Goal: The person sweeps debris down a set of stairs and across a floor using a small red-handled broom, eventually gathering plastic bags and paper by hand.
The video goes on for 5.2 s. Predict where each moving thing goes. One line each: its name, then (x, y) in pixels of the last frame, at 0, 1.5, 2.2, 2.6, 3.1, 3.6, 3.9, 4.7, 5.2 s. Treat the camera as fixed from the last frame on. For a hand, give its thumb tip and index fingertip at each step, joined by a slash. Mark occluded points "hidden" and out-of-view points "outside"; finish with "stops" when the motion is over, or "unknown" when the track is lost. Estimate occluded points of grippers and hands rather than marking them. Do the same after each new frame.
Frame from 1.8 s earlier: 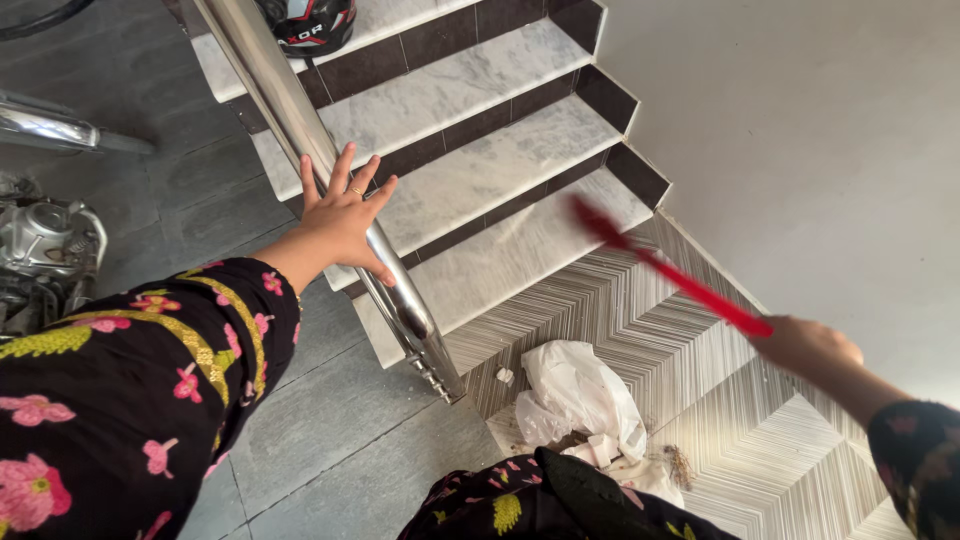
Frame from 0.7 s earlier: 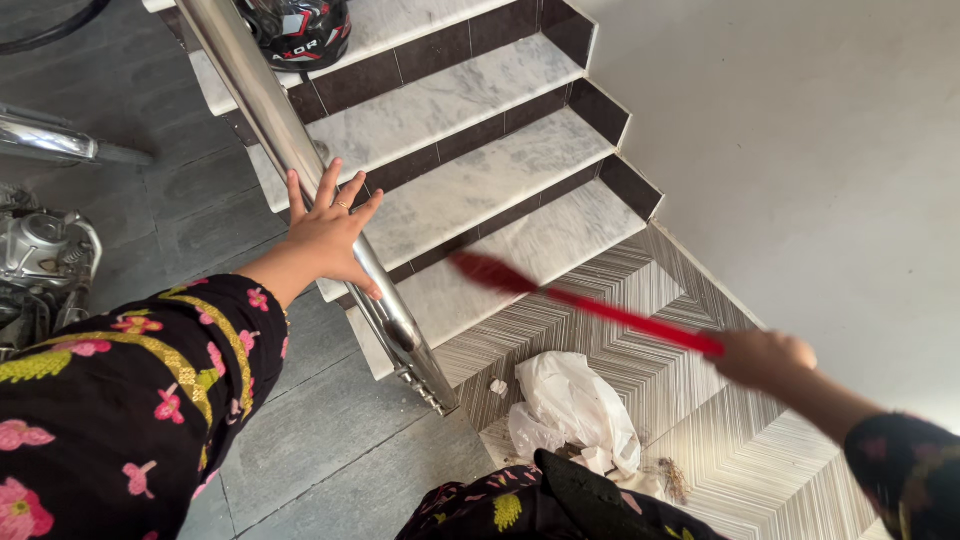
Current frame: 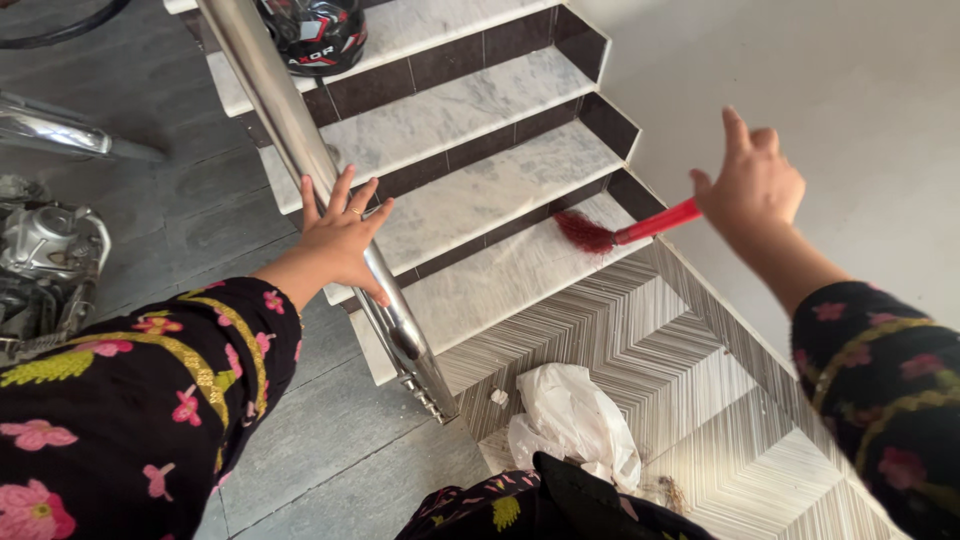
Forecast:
small red-handled broom: (654, 225) (630, 238) (605, 333) (535, 380) (600, 321) (738, 233) (777, 175) (566, 200) (493, 188)
left hand: (380, 315)/(387, 203) (371, 321)/(379, 196) (376, 318)/(377, 185) (377, 319)/(376, 190) (379, 318)/(382, 195) (380, 314)/(388, 192) (381, 313)/(385, 194) (350, 114)/(311, 52) (335, 89)/(307, 14)
right hand: (694, 183)/(737, 118) (643, 228)/(676, 175) (680, 403)/(657, 352) (664, 448)/(623, 394) (750, 370)/(746, 356) (905, 283)/(913, 268) (909, 235)/(917, 238) (643, 248)/(615, 224) (600, 216)/(571, 199)

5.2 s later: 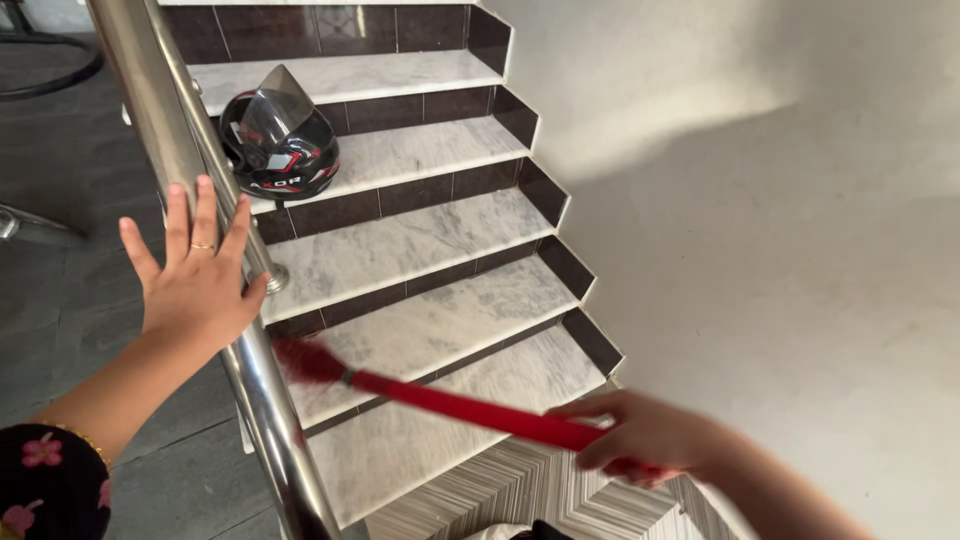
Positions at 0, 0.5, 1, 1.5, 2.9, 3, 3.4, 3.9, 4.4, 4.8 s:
small red-handled broom: (458, 408) (706, 277) (639, 287) (541, 357) (582, 275) (601, 269) (638, 265) (629, 272) (643, 208) (650, 207)
left hand: (270, 278)/(244, 199) (266, 301)/(247, 208) (294, 332)/(257, 228) (337, 398)/(310, 307) (378, 420)/(324, 313) (385, 417)/(321, 315) (398, 409)/(321, 315) (396, 408)/(319, 317) stops
right hand: (585, 469)/(547, 421) (877, 351)/(851, 317) (679, 329)/(661, 307) (635, 379)/(597, 348) (666, 319)/(638, 288) (683, 310)/(667, 287) (709, 307)/(697, 280) (697, 312)/(676, 299) (661, 152)/(695, 72) (658, 135)/(722, 20)

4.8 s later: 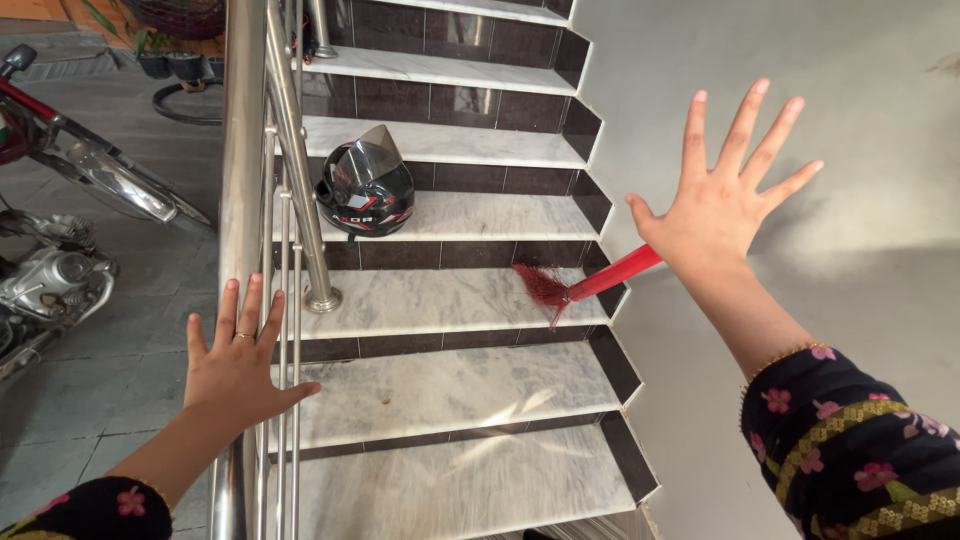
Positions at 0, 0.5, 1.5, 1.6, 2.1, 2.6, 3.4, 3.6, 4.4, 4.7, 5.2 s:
small red-handled broom: (612, 276) (607, 277) (619, 344) (610, 345) (506, 352) (492, 350) (503, 375) (508, 374) (483, 374) (441, 372) (433, 421)
left hand: (317, 390)/(277, 295) (325, 392)/(280, 294) (324, 383)/(279, 290) (324, 379)/(278, 290) (325, 374)/(279, 290) (318, 378)/(276, 295) (319, 383)/(280, 304) (317, 387)/(277, 309) (396, 405)/(373, 325) (443, 428)/(456, 300) (460, 422)/(482, 341)
right hand: (633, 203)/(701, 92) (616, 215)/(677, 100) (673, 394)/(692, 395) (676, 398)/(678, 388) (575, 412)/(552, 370) (603, 402)/(575, 360) (614, 423)/(623, 435) (627, 423)/(638, 439) (532, 351)/(505, 385) (474, 359)/(457, 335) (472, 375)/(431, 343)

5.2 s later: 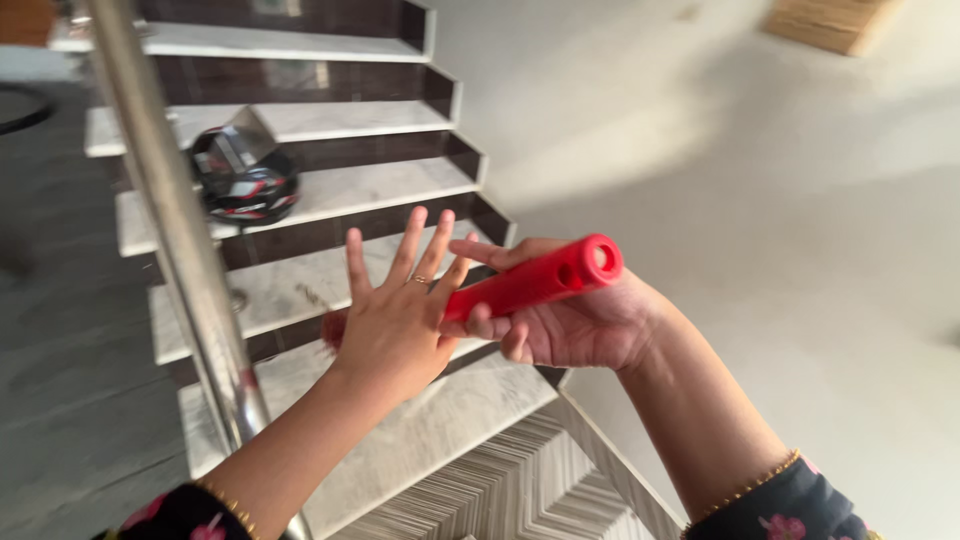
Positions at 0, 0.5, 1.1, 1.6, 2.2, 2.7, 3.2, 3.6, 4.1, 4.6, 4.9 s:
small red-handled broom: (477, 300) (494, 412) (328, 520) outside outside outside (8, 101) (31, 105) outside (51, 116) (17, 106)
left hand: (465, 325)/(468, 250) (523, 423)/(524, 313) outside/(346, 451) outside outside outside (28, 119)/(12, 48) (62, 126)/(64, 84) outside (89, 137)/(102, 109) (51, 124)/(59, 104)
right hand: (507, 245)/(447, 247) (477, 432)/(582, 244) outside/(357, 266) outside outside outside outside/(18, 69) outside/(17, 60) outside outside/(23, 99) outside

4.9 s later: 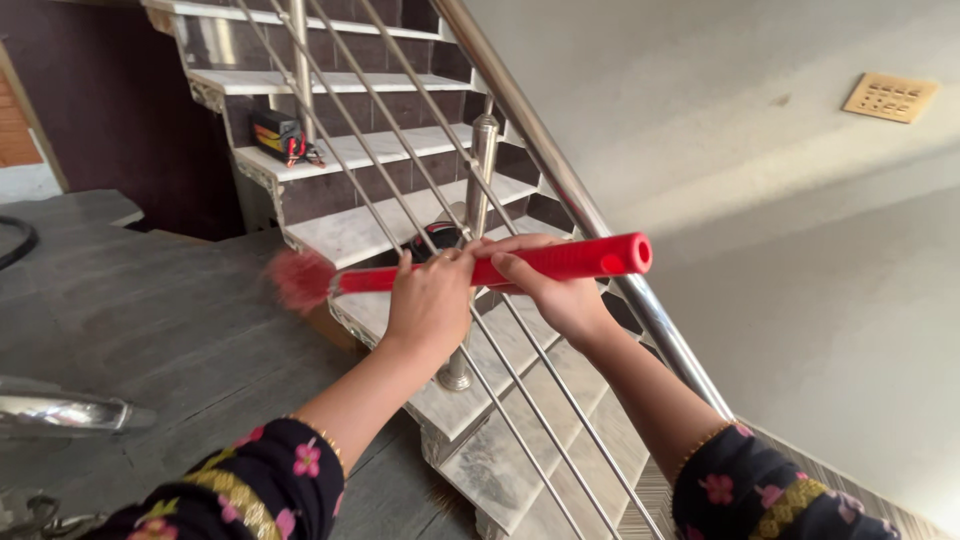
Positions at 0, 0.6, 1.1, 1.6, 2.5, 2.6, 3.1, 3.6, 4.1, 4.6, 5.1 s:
small red-handled broom: (473, 270) (538, 317) (670, 360) (617, 393) (574, 405) (572, 410) (554, 434) (535, 461) (506, 499) outside outside
left hand: (469, 280)/(474, 257) (543, 326)/(545, 291) (669, 378)/(677, 329) (614, 415)/(612, 371) (570, 426)/(563, 401) (567, 431)/(563, 402) (544, 453)/(551, 422) (516, 488)/(521, 461) (496, 509)/(495, 479) outside/(534, 422) outside/(562, 428)
right hand: (503, 257)/(485, 251) (572, 297)/(562, 294) (700, 329)/(690, 323) (661, 351)/(642, 353) (599, 386)/(592, 392) (602, 386)/(590, 389) (581, 413)/(571, 413) (551, 427)/(543, 428) (516, 455)/(518, 429) (519, 524)/(536, 475) (538, 529)/(568, 459)

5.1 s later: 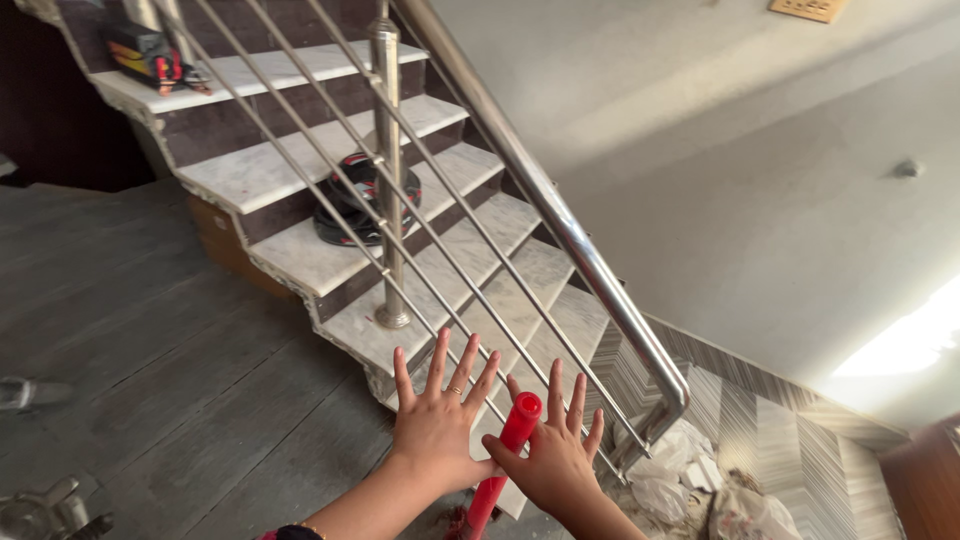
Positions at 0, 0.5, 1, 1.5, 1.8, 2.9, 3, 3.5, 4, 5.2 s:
small red-handled broom: (495, 472) (549, 467) (738, 522) outside (891, 289) (842, 259) (832, 252) (758, 301) (771, 272) (753, 378)
white plastic bag: (667, 465) (667, 465) (667, 465) (667, 465) (667, 465) (667, 465) (667, 465) (810, 317) (850, 277) (753, 346)
left hand: (507, 471)/(493, 352) (560, 465)/(597, 345) (717, 462)/(725, 329) (682, 362)/(680, 276) (660, 271)/(675, 188) (713, 267)/(712, 200) (661, 283)/(643, 228) (690, 272)/(682, 209) (682, 272)/(680, 207) (663, 270)/(652, 214)
right hand: (483, 449)/(506, 379) (554, 436)/(597, 369) (789, 446)/(788, 454) outside outside (842, 212)/(841, 230) (861, 204)/(860, 218) (752, 249)/(756, 263) (760, 226)/(765, 245) (796, 337)/(790, 354)

